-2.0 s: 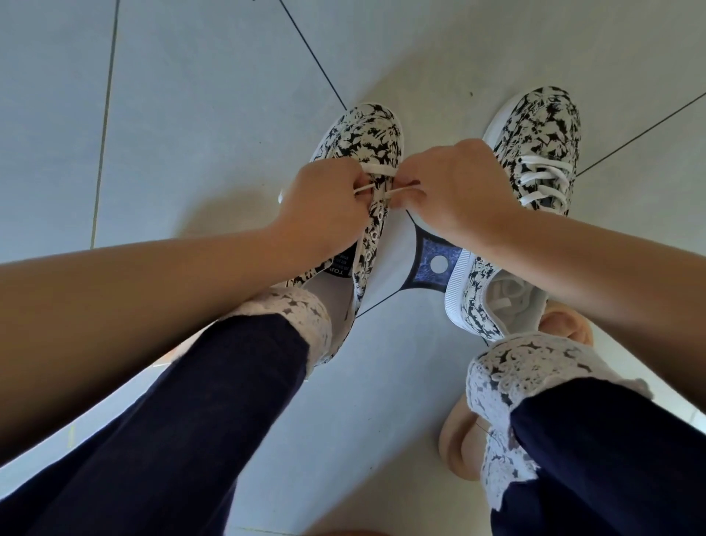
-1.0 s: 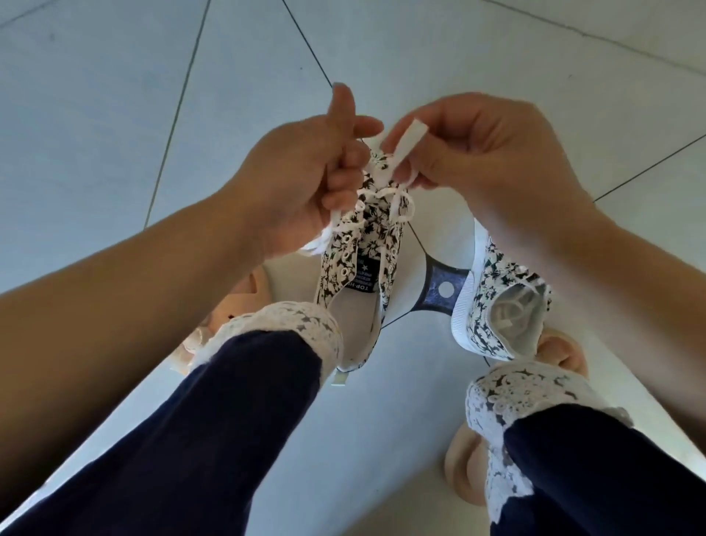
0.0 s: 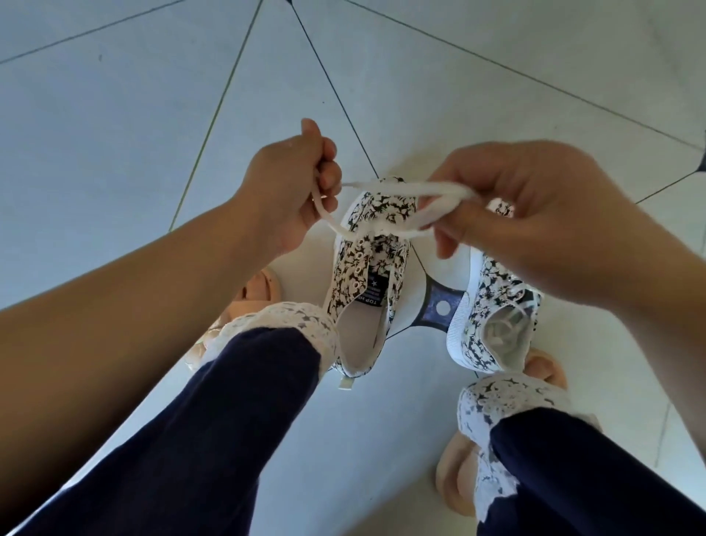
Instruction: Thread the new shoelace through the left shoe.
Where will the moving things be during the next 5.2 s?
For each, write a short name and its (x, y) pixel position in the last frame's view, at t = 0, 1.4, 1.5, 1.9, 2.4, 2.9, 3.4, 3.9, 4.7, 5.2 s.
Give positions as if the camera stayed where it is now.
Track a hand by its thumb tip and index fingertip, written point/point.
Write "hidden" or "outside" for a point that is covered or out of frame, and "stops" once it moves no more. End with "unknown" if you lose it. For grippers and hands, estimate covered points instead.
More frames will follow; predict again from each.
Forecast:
black-and-white floral sneaker: (370, 271) (370, 271) (370, 271) (370, 271) (370, 271) (370, 271) (370, 271) (370, 271) (370, 271) (379, 258)
white shoelace: (386, 224) (379, 220) (381, 217) (377, 200) (374, 178) (380, 201) (400, 217) (392, 230) (388, 226) (374, 222)
left hand: (313, 118)/(334, 154) (312, 169)/(325, 195) (317, 158)/(332, 183) (322, 96)/(346, 132) (331, 63)/(343, 75) (362, 198)/(340, 158) (357, 185)/(367, 188) (393, 201)/(400, 200) (342, 210)/(318, 182) (381, 254)/(363, 233)
right hand: (422, 209)/(420, 237) (425, 185)/(416, 199) (433, 176)/(423, 188) (425, 190)/(422, 160) (399, 195)/(409, 172) (408, 222)/(402, 212) (484, 144)/(473, 130) (412, 241)/(401, 240) (450, 227)/(455, 216) (400, 205)/(402, 208)

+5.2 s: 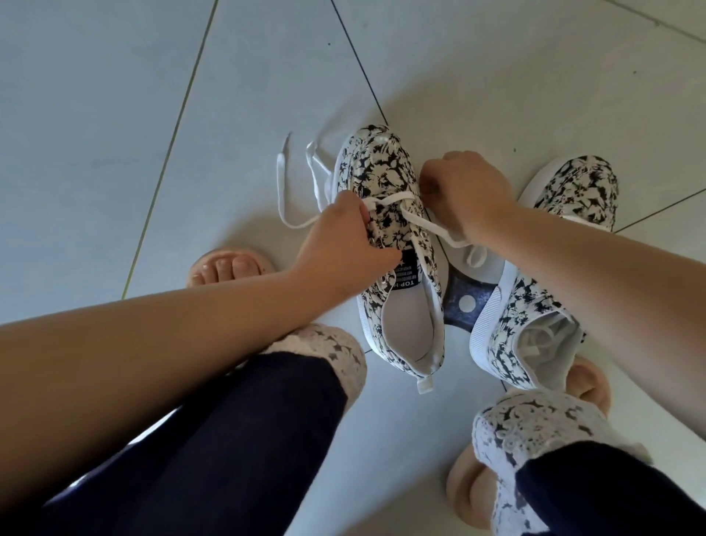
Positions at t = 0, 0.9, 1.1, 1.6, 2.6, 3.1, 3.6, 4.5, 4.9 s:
white shoelace: (388, 200) (361, 198) (371, 190) (369, 192) (374, 199) (383, 230) (375, 216) (386, 186) (426, 223)
left hand: (394, 245)/(372, 218) (381, 195)/(369, 193) (369, 206)/(356, 203) (359, 223)/(346, 217) (400, 233)/(356, 222) (381, 245)/(363, 214) (313, 160)/(310, 168) (307, 163)/(327, 162) (400, 220)/(409, 214)
right hand: (422, 180)/(424, 182) (361, 183)/(350, 181) (365, 173)/(362, 151) (371, 239)/(371, 227) (391, 223)/(390, 224) (496, 383)/(504, 384) (447, 350)/(457, 358) (557, 175)/(536, 184) (479, 202)/(458, 199)

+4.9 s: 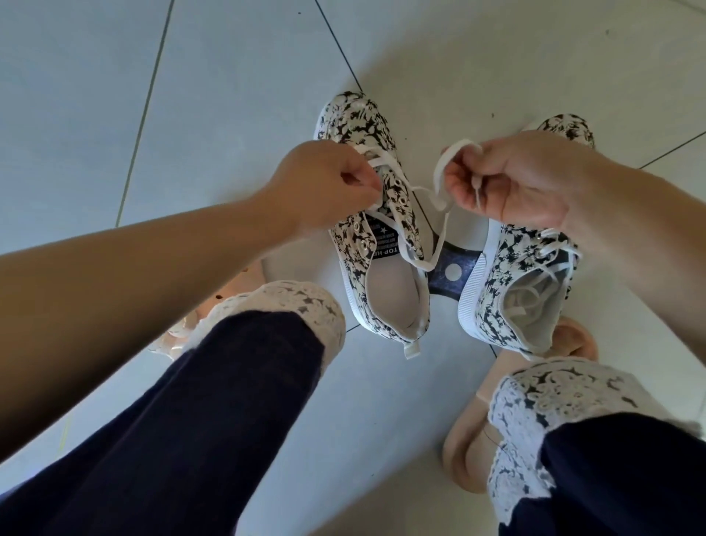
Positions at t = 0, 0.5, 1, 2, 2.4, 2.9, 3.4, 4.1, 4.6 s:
white shoelace: (406, 188) (390, 157) (388, 153) (387, 157) (386, 182) (394, 166) (355, 181) (383, 175) (328, 208)
left hand: (379, 183)/(388, 177) (384, 185)/(386, 186) (392, 189)/(393, 181) (380, 179)/(384, 184) (371, 137)/(372, 137) (383, 172)/(380, 162) (310, 141)/(288, 135) (384, 176)/(378, 174) (226, 288)/(211, 274)
right hand: (457, 162)/(436, 161) (438, 144)/(425, 151) (419, 169)/(413, 153) (391, 175)/(405, 149) (375, 218)/(392, 146) (384, 208)/(399, 149) (389, 207)/(404, 149) (388, 207)/(404, 151) (387, 208)/(398, 153)

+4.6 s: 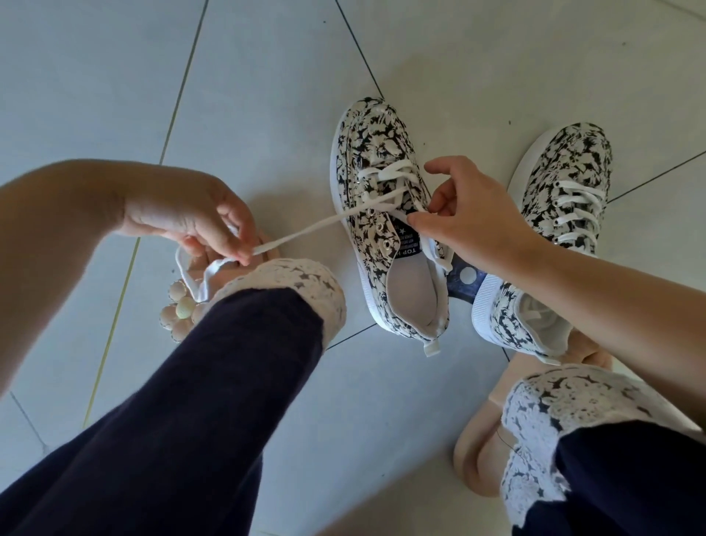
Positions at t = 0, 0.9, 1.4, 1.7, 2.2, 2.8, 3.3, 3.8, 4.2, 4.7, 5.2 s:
white shoelace: (353, 208) (366, 180) (351, 203) (368, 197) (353, 182) (367, 184) (368, 189) (408, 193) (395, 192) (416, 176) (399, 209)
left hand: (253, 282)/(240, 269) (306, 169)/(333, 175) (372, 176)/(363, 169) (347, 174)/(375, 161) (316, 150)/(320, 156) (357, 200)/(362, 205) (369, 204)/(362, 198) (397, 218)/(387, 173) (394, 216)/(378, 156) (376, 222)/(386, 156) (385, 230)/(383, 227)
right hand: (408, 210)/(420, 157) (393, 160)/(396, 165) (355, 202)/(355, 180) (373, 177)/(372, 177) (374, 191)/(375, 178) (375, 219)/(369, 185) (387, 204)/(367, 184) (515, 113)/(510, 81) (405, 214)/(422, 203) (508, 79)/(521, 94) (435, 246)/(427, 227)

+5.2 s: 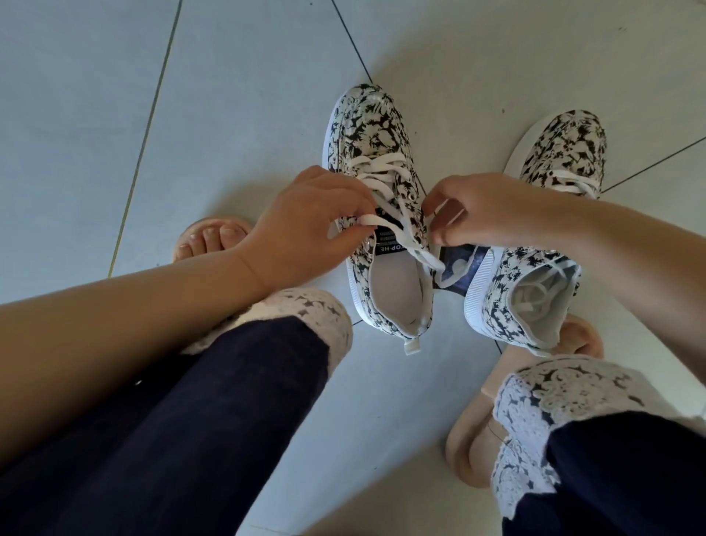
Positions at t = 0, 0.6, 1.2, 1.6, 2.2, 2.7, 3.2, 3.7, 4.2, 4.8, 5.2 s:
white shoelace: (389, 200) (398, 171) (411, 163) (403, 166) (401, 163) (403, 161) (402, 161) (402, 162) (406, 164) (409, 162) (411, 234)
left hand: (374, 222)/(372, 219) (361, 237)/(359, 255) (402, 196)/(403, 182) (406, 199)/(404, 178) (412, 199)/(410, 183) (413, 198)/(411, 182) (414, 195)/(417, 177) (415, 195)/(407, 170) (419, 194)/(413, 183) (406, 191)/(415, 196) (408, 173)/(412, 172)
right hand: (426, 238)/(418, 218) (469, 140)/(458, 162) (585, 61)/(580, 11) (458, 188)/(440, 148) (430, 189)/(433, 153) (425, 179)/(435, 145) (429, 180)/(440, 149) (429, 180)/(437, 152) (431, 190)/(436, 163) (417, 189)/(433, 159) (396, 194)/(401, 196)

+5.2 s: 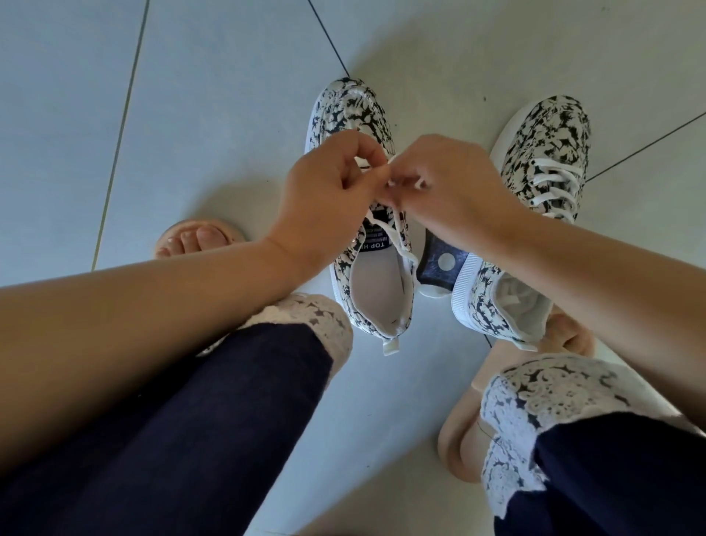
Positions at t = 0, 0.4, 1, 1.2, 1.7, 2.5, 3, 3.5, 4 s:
white shoelace: (388, 230) (383, 176) (359, 172) (342, 171) (338, 171) (340, 181) (342, 181) (340, 178) (346, 190)
left hand: (381, 167)/(383, 166) (373, 221)/(362, 206) (253, 23)/(265, 68) (238, 34)/(245, 33) (305, 129)/(321, 97) (334, 205)/(331, 200) (335, 192)/(330, 199) (343, 204)/(337, 214) (296, 154)/(307, 152)
right hand: (371, 189)/(379, 191) (520, 43)/(526, 42) (399, 117)/(379, 145) (371, 44)/(356, 72) (281, 99)/(276, 89) (358, 226)/(347, 194) (367, 223)/(345, 195) (368, 229)/(346, 191) (403, 242)/(385, 237)

